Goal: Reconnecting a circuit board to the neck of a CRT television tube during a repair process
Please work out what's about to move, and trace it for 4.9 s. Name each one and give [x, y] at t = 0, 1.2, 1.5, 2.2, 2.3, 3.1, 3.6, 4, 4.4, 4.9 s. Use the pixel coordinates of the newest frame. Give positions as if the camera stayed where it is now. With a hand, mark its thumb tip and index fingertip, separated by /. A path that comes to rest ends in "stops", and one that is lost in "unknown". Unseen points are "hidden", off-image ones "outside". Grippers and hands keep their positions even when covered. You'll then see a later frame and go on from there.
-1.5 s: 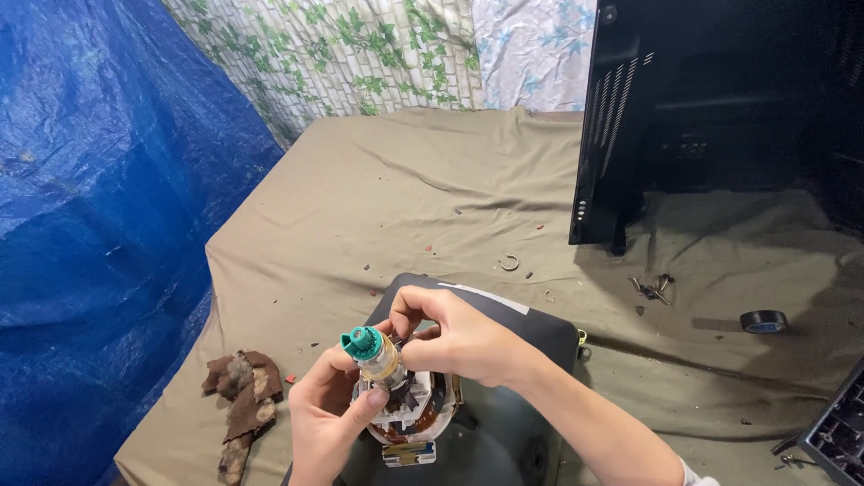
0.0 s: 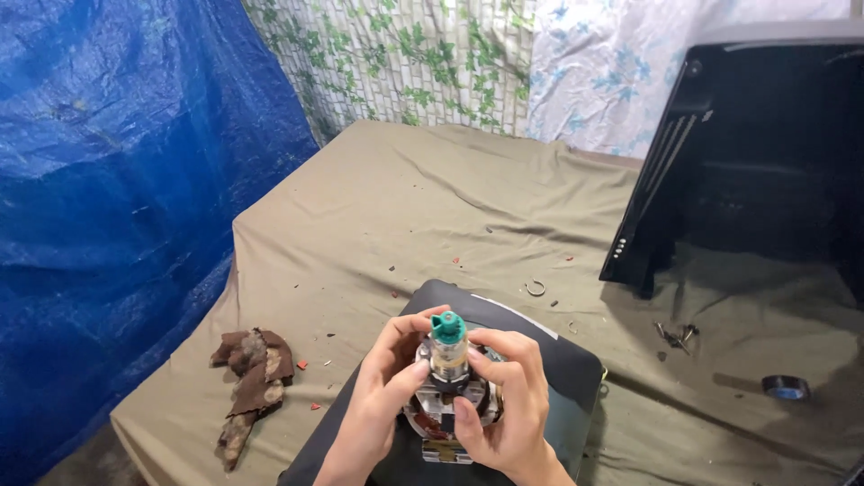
left hand: [422, 372]/[436, 330] [414, 359]/[416, 341] [413, 356]/[410, 347] [412, 352]/[427, 329] [408, 351]/[428, 330] [408, 343]/[425, 343] [417, 332]/[437, 336] [444, 340]/[447, 337] [459, 333]/[463, 333] [471, 334]/[476, 328]
right hand: [452, 393]/[469, 358] [466, 376]/[473, 357] [462, 379]/[462, 355] [459, 375]/[463, 345] [456, 378]/[461, 343] [445, 378]/[457, 343] [465, 388]/[488, 345] [467, 393]/[491, 354] [480, 385]/[501, 346] [490, 378]/[511, 343]

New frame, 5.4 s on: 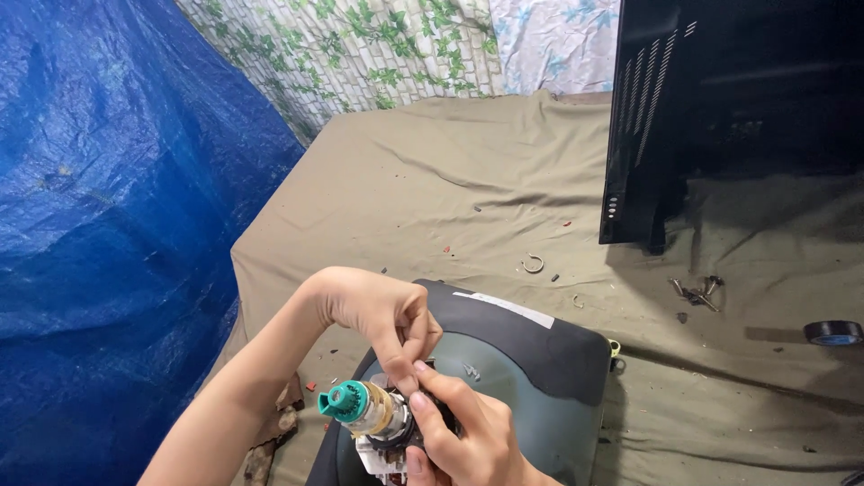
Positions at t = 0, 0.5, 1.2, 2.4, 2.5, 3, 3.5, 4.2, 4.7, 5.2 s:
left hand: [404, 386]/[397, 374] [355, 377]/[378, 363] [350, 455]/[354, 408] [316, 462]/[323, 396] [315, 458]/[323, 398] outside/[310, 386] outside/[320, 403] [352, 432]/[331, 367] [346, 416]/[321, 362] [345, 417]/[329, 371]
right hand: [408, 441]/[414, 405] [404, 451]/[406, 401] [389, 465]/[406, 440] [330, 473]/[362, 442] [329, 476]/[359, 434] [385, 465]/[370, 418] [384, 398]/[357, 390] [425, 424]/[399, 402] [397, 468]/[376, 422] [407, 443]/[388, 423]

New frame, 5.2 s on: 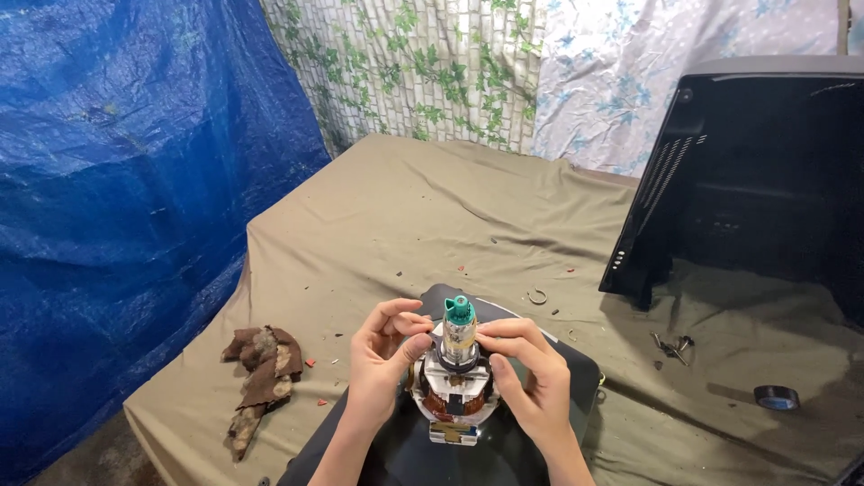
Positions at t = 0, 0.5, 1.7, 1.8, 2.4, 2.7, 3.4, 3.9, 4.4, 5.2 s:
left hand: [431, 342]/[419, 305] [430, 343]/[420, 309] [428, 338]/[425, 305] [427, 339]/[424, 305] [412, 361]/[419, 319] [435, 391]/[433, 318] [426, 365]/[420, 310] [431, 383]/[427, 319] [430, 382]/[431, 321] [402, 391]/[404, 369]
right hand: [489, 361]/[476, 344] [488, 350]/[480, 345] [485, 354]/[483, 348] [488, 351]/[484, 348] [502, 338]/[474, 332] [489, 342]/[456, 340] [474, 398]/[470, 351] [482, 388]/[471, 361] [472, 387]/[464, 350] [581, 476]/[576, 438]

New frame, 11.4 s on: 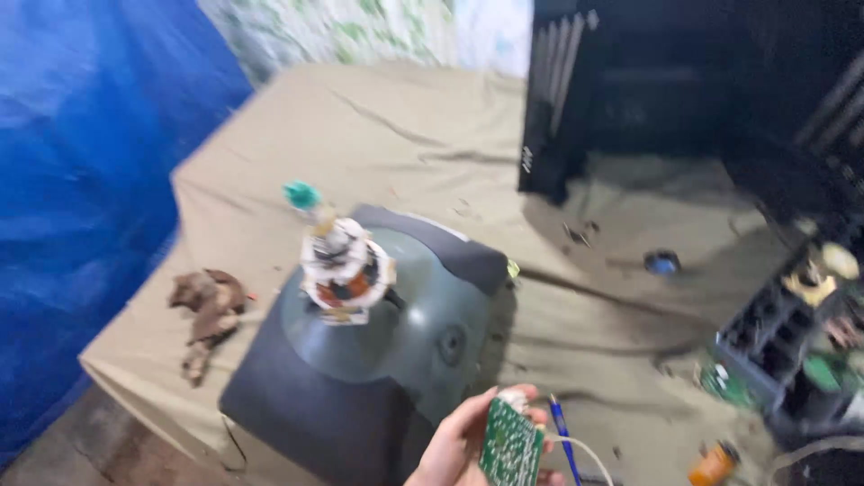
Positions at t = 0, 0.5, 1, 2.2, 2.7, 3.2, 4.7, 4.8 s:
small green and brown circuit board with white socket: [510, 443] [414, 410] [366, 375] [384, 284] [291, 238] [303, 223] [309, 204] [309, 205]
left hand: [490, 393]/[531, 391] [380, 405]/[405, 350] [398, 400]/[308, 337] [311, 369]/[302, 350] [287, 313]/[261, 289] [258, 228]/[240, 204] [296, 248]/[284, 224] [297, 250]/[283, 226]

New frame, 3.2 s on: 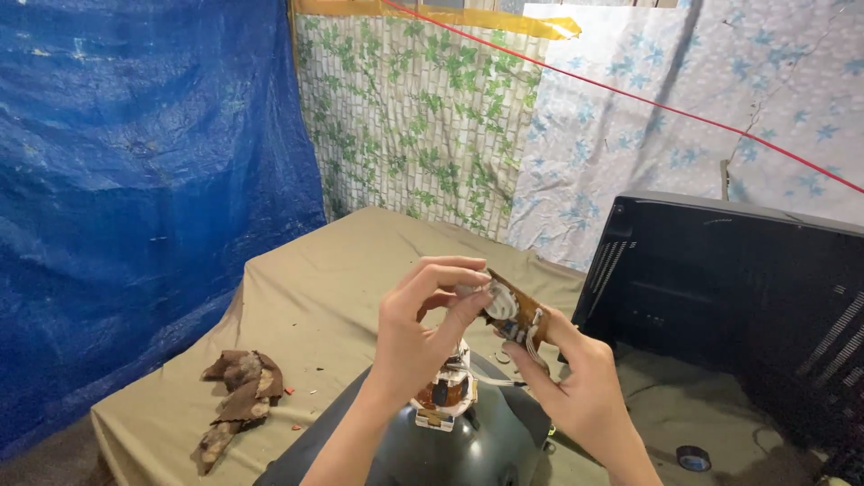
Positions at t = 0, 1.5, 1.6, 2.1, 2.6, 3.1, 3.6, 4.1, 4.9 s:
small green and brown circuit board with white socket: [510, 309] [465, 285] [464, 285] [458, 284] [461, 286] [456, 293] [460, 288] [458, 287] [475, 287]
left hand: [485, 305]/[485, 282] [446, 320]/[437, 295] [447, 322]/[437, 297] [443, 325]/[431, 304] [454, 331]/[437, 312] [435, 320]/[427, 288] [438, 323]/[424, 283] [441, 329]/[425, 287] [447, 326]/[437, 291]
right hand: [510, 357]/[516, 304] [497, 303]/[462, 275] [493, 304]/[460, 276] [486, 301]/[457, 277] [476, 311]/[457, 281] [478, 315]/[456, 284] [485, 311]/[460, 279] [485, 303]/[455, 280] [490, 316]/[475, 278]

